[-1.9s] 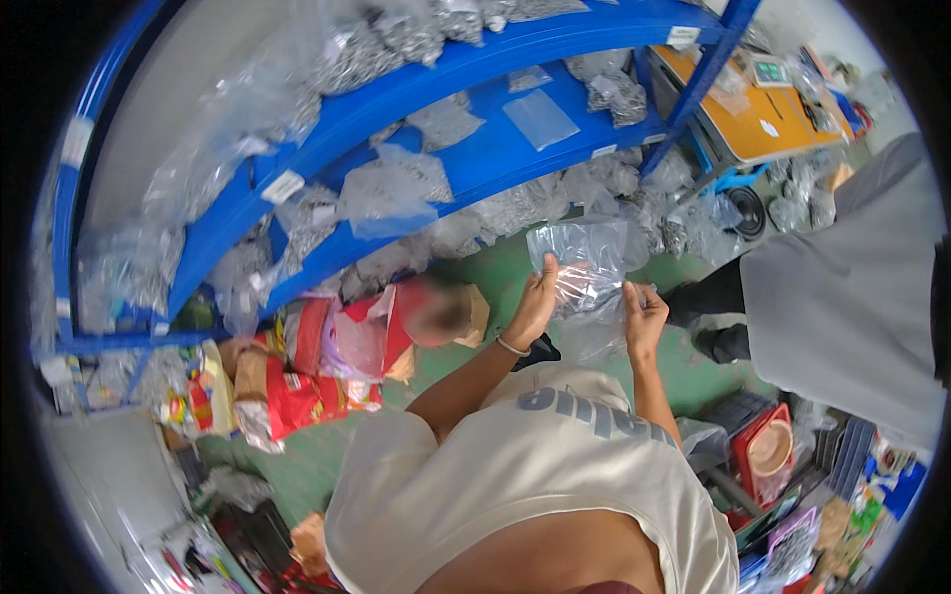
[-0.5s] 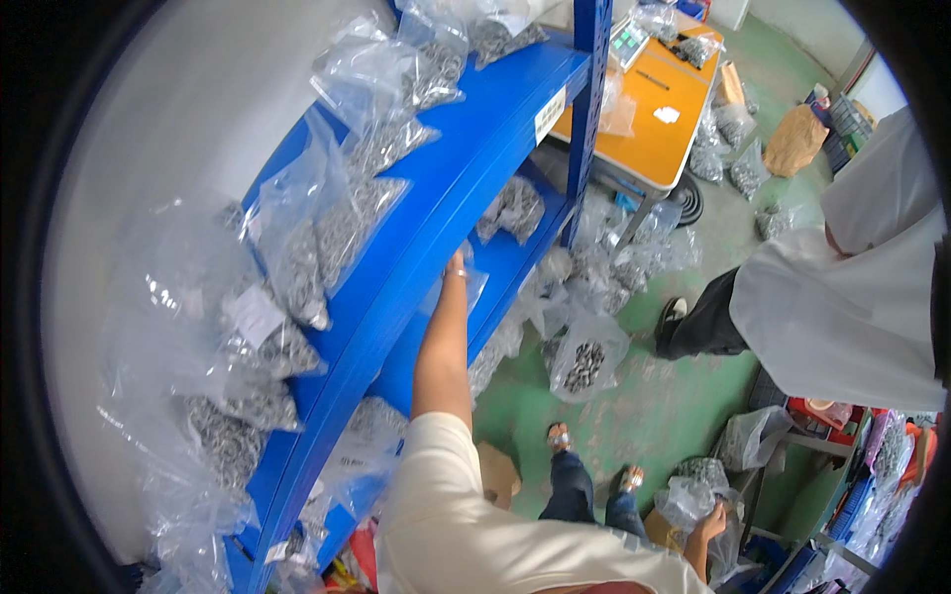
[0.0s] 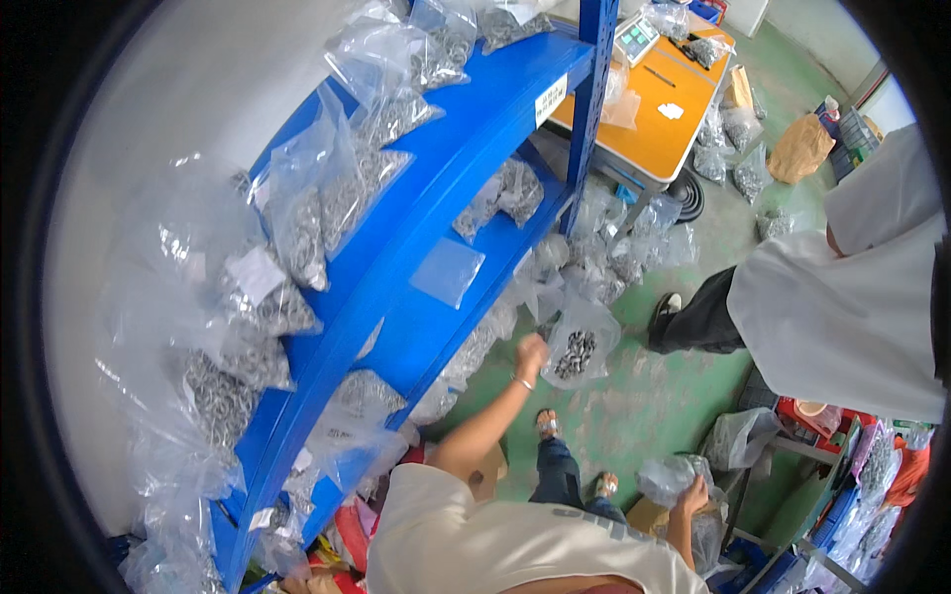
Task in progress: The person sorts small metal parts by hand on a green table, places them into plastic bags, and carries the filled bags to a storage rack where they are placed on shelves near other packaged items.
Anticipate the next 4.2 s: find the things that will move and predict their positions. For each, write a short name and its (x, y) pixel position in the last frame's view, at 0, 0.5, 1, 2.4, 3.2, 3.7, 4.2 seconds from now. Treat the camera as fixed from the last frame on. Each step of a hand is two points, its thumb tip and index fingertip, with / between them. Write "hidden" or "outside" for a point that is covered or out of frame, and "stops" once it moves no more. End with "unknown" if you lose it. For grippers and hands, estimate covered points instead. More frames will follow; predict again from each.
clear plastic bag of small metal rings: (682, 493) (636, 436) outside outside outside outside outside
left hand: (544, 341)/(544, 340) (614, 468)/(595, 427) outside outside outside outside outside
right hand: (699, 474)/(694, 474) (681, 451)/(659, 450) outside outside unknown

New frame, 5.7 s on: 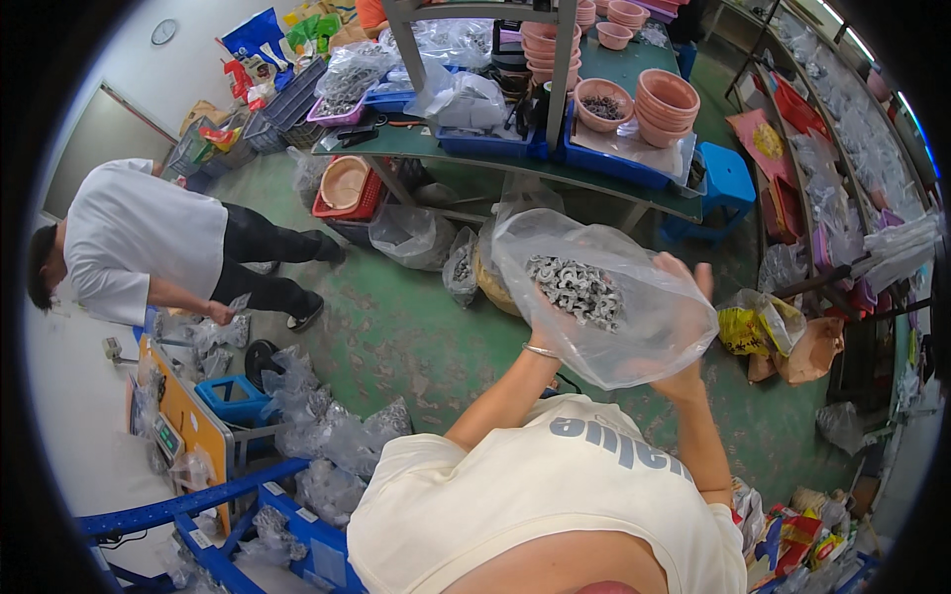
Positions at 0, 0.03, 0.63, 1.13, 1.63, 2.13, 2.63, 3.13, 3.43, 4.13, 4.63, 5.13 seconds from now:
clear plastic bag of small metal rings: (597, 297) (602, 297) (699, 281) (763, 355) (832, 437) (852, 443) (869, 443) (891, 438) (894, 431) (906, 416) stops
left hand: (552, 269)/(574, 249) (553, 271)/(577, 251) (603, 292)/(588, 253) (720, 325)/(714, 336) (807, 409)/(802, 417) (850, 432)/(843, 437) (861, 448)/(863, 447) (891, 442)/(892, 439) (898, 429)/(902, 423) (892, 395)/(892, 384) (895, 393)/(899, 378) (903, 396)/(904, 397)
right hand: (615, 352)/(679, 268) (607, 349)/(664, 266) (706, 294)/(693, 280) (767, 377)/(750, 368) (820, 459)/(815, 448) (834, 452)/(830, 448) (853, 444)/(853, 442) (874, 430)/(875, 432) (886, 429)/(888, 430) (903, 415)/(901, 413) (899, 410)/(899, 413) (898, 390)/(898, 397)

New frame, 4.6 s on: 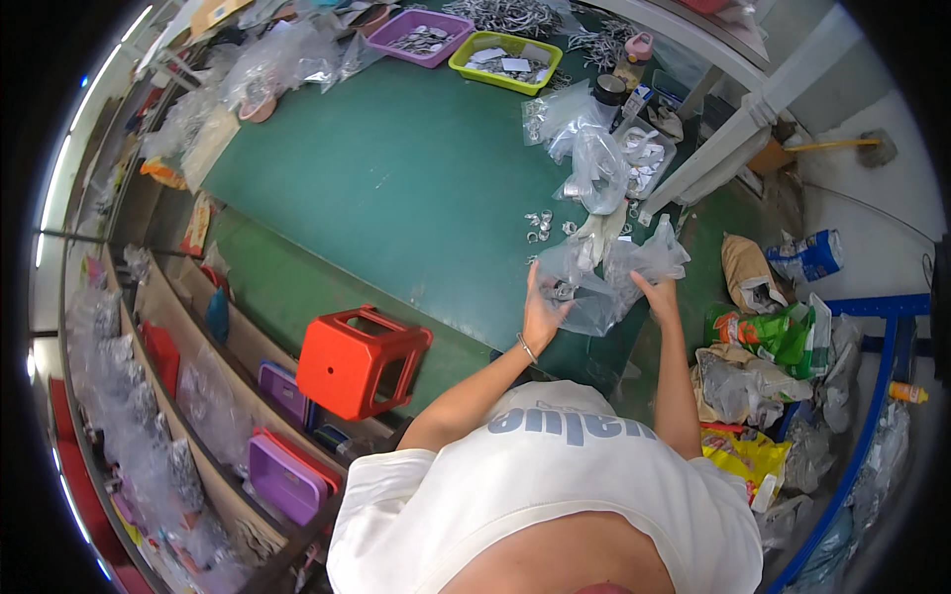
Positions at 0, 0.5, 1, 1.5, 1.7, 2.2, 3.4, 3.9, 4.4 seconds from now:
clear plastic bag of long metal pieces: (575, 290) (585, 273) (623, 309) (688, 458) (704, 508) (675, 585) outside outside outside
left hand: (570, 306)/(538, 265) (589, 306)/(599, 293) (557, 277)/(584, 289) (627, 441)/(654, 410) (634, 475)/(665, 447) (631, 529)/(661, 522) outside outside outside
right hand: (638, 271)/(650, 255) (566, 289)/(593, 270) (667, 313)/(639, 295) (728, 475)/(733, 438) (721, 529)/(737, 493) outside/(686, 591) outside outside outside

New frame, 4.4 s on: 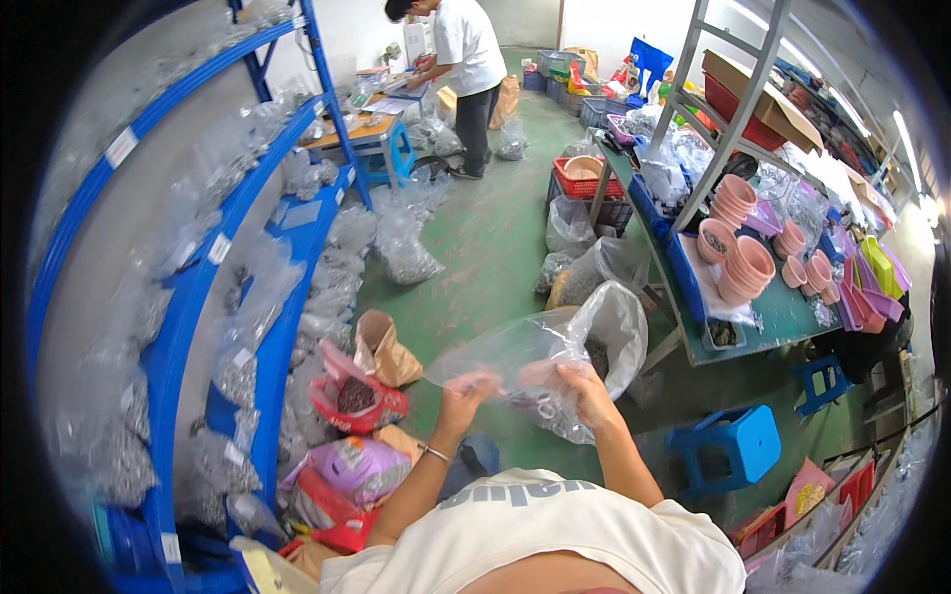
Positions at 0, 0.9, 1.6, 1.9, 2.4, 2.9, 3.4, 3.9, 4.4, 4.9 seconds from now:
clear plastic bag of long metal pieces: (528, 371) (581, 132) (634, 90) (641, 97) (644, 105) (646, 119) (646, 117) (645, 93) (582, 104) (519, 132)
left hand: (493, 384)/(495, 370) (564, 114)/(569, 133) (631, 80)/(639, 89) (644, 79)/(653, 88) (658, 93)/(665, 105) (649, 107)/(656, 119) (649, 106)/(656, 116) (642, 85)/(648, 95) (586, 90)/(590, 97) (503, 126)/(505, 128)
right hand: (561, 364)/(535, 373) (625, 132)/(613, 140) (597, 186)/(596, 190) (560, 238)/(559, 242) (554, 245)/(552, 249) (550, 246)/(548, 244) (558, 243)/(558, 247) (567, 268)/(566, 269) (605, 110)/(615, 115) (539, 131)/(538, 136)

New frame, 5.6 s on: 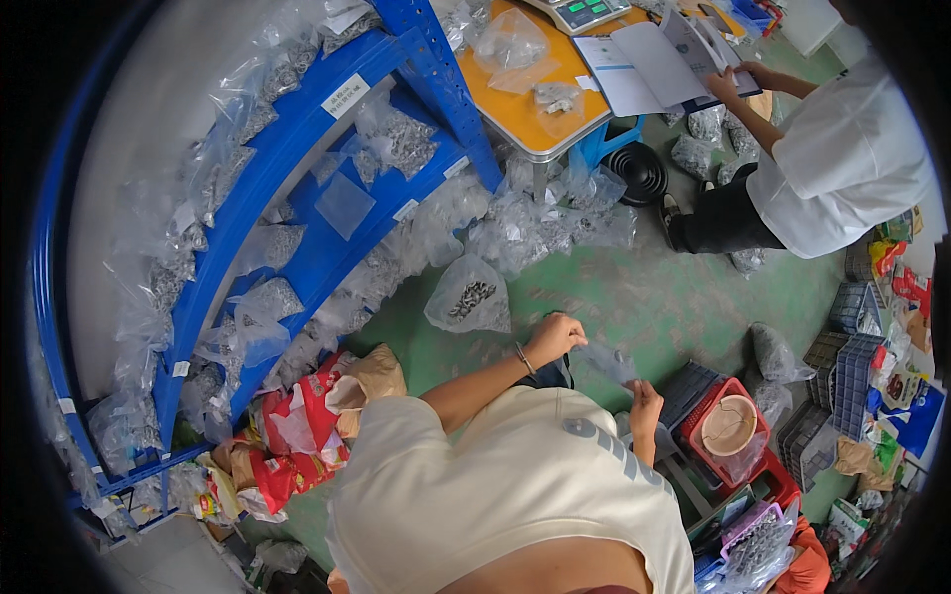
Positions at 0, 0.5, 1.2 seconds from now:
clear plastic bag of long metal pieces: (602, 361) (601, 339) (618, 339)
left hand: (584, 341)/(580, 340) (589, 337)/(607, 317) (609, 317)/(614, 320)
right hand: (635, 382)/(633, 384) (634, 352)/(631, 355) (652, 346)/(650, 344)

